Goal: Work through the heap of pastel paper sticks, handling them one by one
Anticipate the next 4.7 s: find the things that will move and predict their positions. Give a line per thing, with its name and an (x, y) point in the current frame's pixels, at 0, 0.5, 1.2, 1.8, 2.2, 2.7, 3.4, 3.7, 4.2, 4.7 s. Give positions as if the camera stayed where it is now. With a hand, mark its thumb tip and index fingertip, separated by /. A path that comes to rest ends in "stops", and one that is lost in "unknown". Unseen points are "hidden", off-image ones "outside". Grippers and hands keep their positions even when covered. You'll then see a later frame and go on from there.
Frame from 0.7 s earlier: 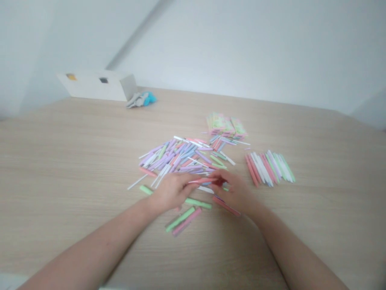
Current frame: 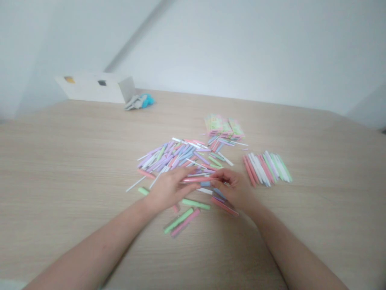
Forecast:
pink pen: (200, 180) (201, 170) (200, 175) (197, 174) (195, 170) (199, 171) (247, 163) (245, 164) hidden hidden
left hand: (196, 185)/(197, 169) (185, 167)/(186, 170) (184, 164)/(183, 161) (182, 163)/(179, 161) (180, 160)/(176, 159) (185, 164)/(182, 161) (185, 172)/(187, 165) (184, 172)/(185, 164) (183, 173)/(186, 165) (182, 174)/(186, 168)
right hand: (212, 180)/(210, 181) (217, 175)/(216, 176) (210, 185)/(208, 188) (209, 188)/(206, 187) (209, 188)/(207, 176) (210, 181)/(206, 179) (246, 167)/(247, 171) (245, 170)/(243, 164) (240, 159)/(235, 158) (218, 149)/(213, 150)

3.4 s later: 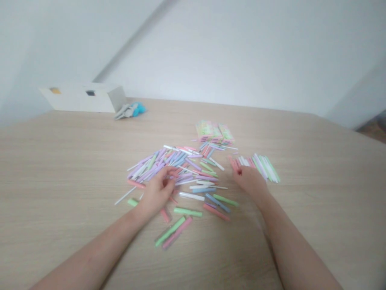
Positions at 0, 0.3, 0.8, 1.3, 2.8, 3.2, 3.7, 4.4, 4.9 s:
pink pen: (235, 167) (234, 168) hidden hidden (226, 171) stops
pink pen barrel: hidden hidden hidden (206, 153) (183, 179) (182, 179) (169, 166) stops
left hand: (176, 179)/(178, 172) (175, 179)/(176, 171) (174, 180)/(177, 172) (173, 182)/(177, 176) (182, 181)/(186, 176) (182, 182)/(187, 177) (169, 168)/(171, 167) stops
right hand: (236, 170)/(238, 174) (236, 173)/(234, 167) (230, 162)/(226, 162) (209, 154)/(204, 155) (189, 181)/(184, 180) (194, 179)/(191, 177) (194, 187)/(190, 188) (173, 197)/(174, 199) (210, 167)/(206, 170)

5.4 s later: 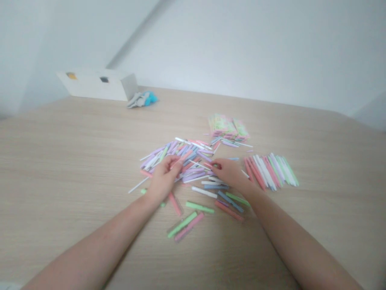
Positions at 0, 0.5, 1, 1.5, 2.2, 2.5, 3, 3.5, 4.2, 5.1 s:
pink pen barrel: (182, 159) (183, 159) (184, 160) (184, 161) (184, 161) (184, 161) (184, 161) (185, 161) (188, 164) (188, 165)
right hand: (210, 165)/(210, 168) (214, 157)/(211, 157) (210, 159)/(210, 161) (223, 150)/(218, 151) (210, 156)/(209, 155) (205, 161)/(206, 160) (220, 163)/(218, 162) (219, 176)/(215, 172) (223, 163)/(219, 162) (218, 167)/(213, 166)

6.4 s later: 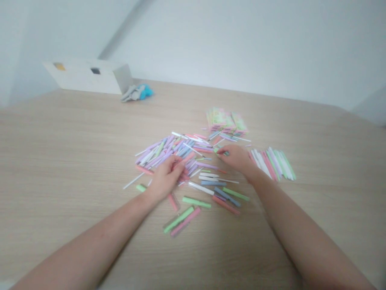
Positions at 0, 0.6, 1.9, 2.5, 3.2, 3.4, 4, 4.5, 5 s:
white pen barrel: (201, 188) (201, 188) (201, 188) (201, 188) (201, 188) (201, 188) (201, 188) (201, 188) (203, 178)
right hand: (221, 154)/(218, 152) (213, 152)/(210, 150) (222, 148)/(222, 148) (226, 146)/(222, 146) (218, 156)/(216, 156) (223, 150)/(219, 150) (224, 151)/(220, 148) (206, 182)/(206, 176) (207, 179)/(208, 175)

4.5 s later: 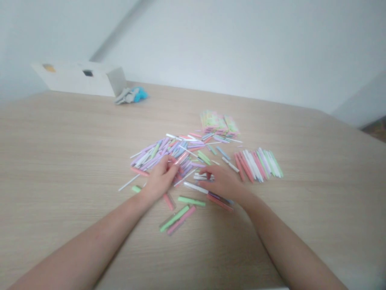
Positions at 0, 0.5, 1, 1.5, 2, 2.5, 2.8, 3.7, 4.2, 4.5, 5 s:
pink pen barrel: (180, 160) (180, 159) (179, 160) (179, 160) (180, 161) (179, 161) (179, 161) (180, 161) (187, 170) (189, 173) (184, 171)
white pen barrel: (196, 188) (198, 178) (202, 178) (202, 178) (203, 174) (203, 176) (207, 170) (205, 171) (205, 171) hidden hidden
thin white pen refill: (218, 180) (218, 180) (218, 180) (218, 180) (218, 180) (218, 180) (218, 180) (213, 182) (215, 180) (209, 181) (208, 179)
blue pen barrel: (207, 179) (207, 177) (222, 164) (222, 164) hidden hidden hidden hidden hidden hidden hidden
left hand: (180, 164)/(178, 164) (178, 164)/(179, 165) (179, 168)/(178, 168) (180, 169)/(180, 168) (180, 169)/(179, 168) (180, 168)/(180, 168) (180, 169)/(179, 169) (181, 169)/(180, 169) (187, 177)/(188, 181) (193, 182)/(192, 184) (191, 177)/(188, 183)
right hand: (200, 182)/(200, 176) (201, 179)/(202, 175) (215, 163)/(214, 165) (217, 166)/(215, 162) (207, 177)/(204, 174) (209, 179)/(205, 178) (211, 173)/(207, 171) (215, 186)/(212, 188) (210, 180)/(209, 182) (200, 184)/(201, 185) (205, 182)/(201, 176)

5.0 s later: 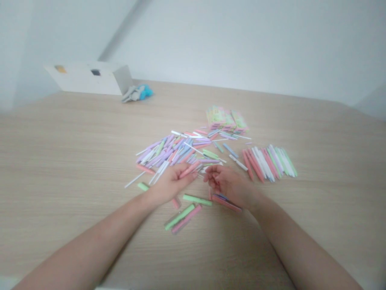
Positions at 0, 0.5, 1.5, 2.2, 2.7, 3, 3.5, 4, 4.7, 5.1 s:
pink pen barrel: (189, 169) (187, 165) (186, 165) (187, 167) (192, 171) (193, 173) (191, 167) (188, 166) (195, 171) (198, 174)
left hand: (197, 175)/(193, 181) (195, 172)/(192, 178) (195, 171)/(192, 178) (196, 172)/(192, 178) (199, 177)/(199, 183) (199, 179)/(201, 182) (193, 168)/(196, 169) (189, 166)/(190, 159) (197, 174)/(198, 171) (199, 179)/(204, 173)
right hand: (212, 181)/(207, 175) (209, 175)/(206, 171) (206, 176)/(208, 176) (206, 177)/(206, 177) (202, 179)/(196, 177) (204, 177)/(198, 182) (214, 173)/(207, 171) (214, 170)/(210, 172) (211, 172)/(204, 173) (210, 170)/(201, 175)

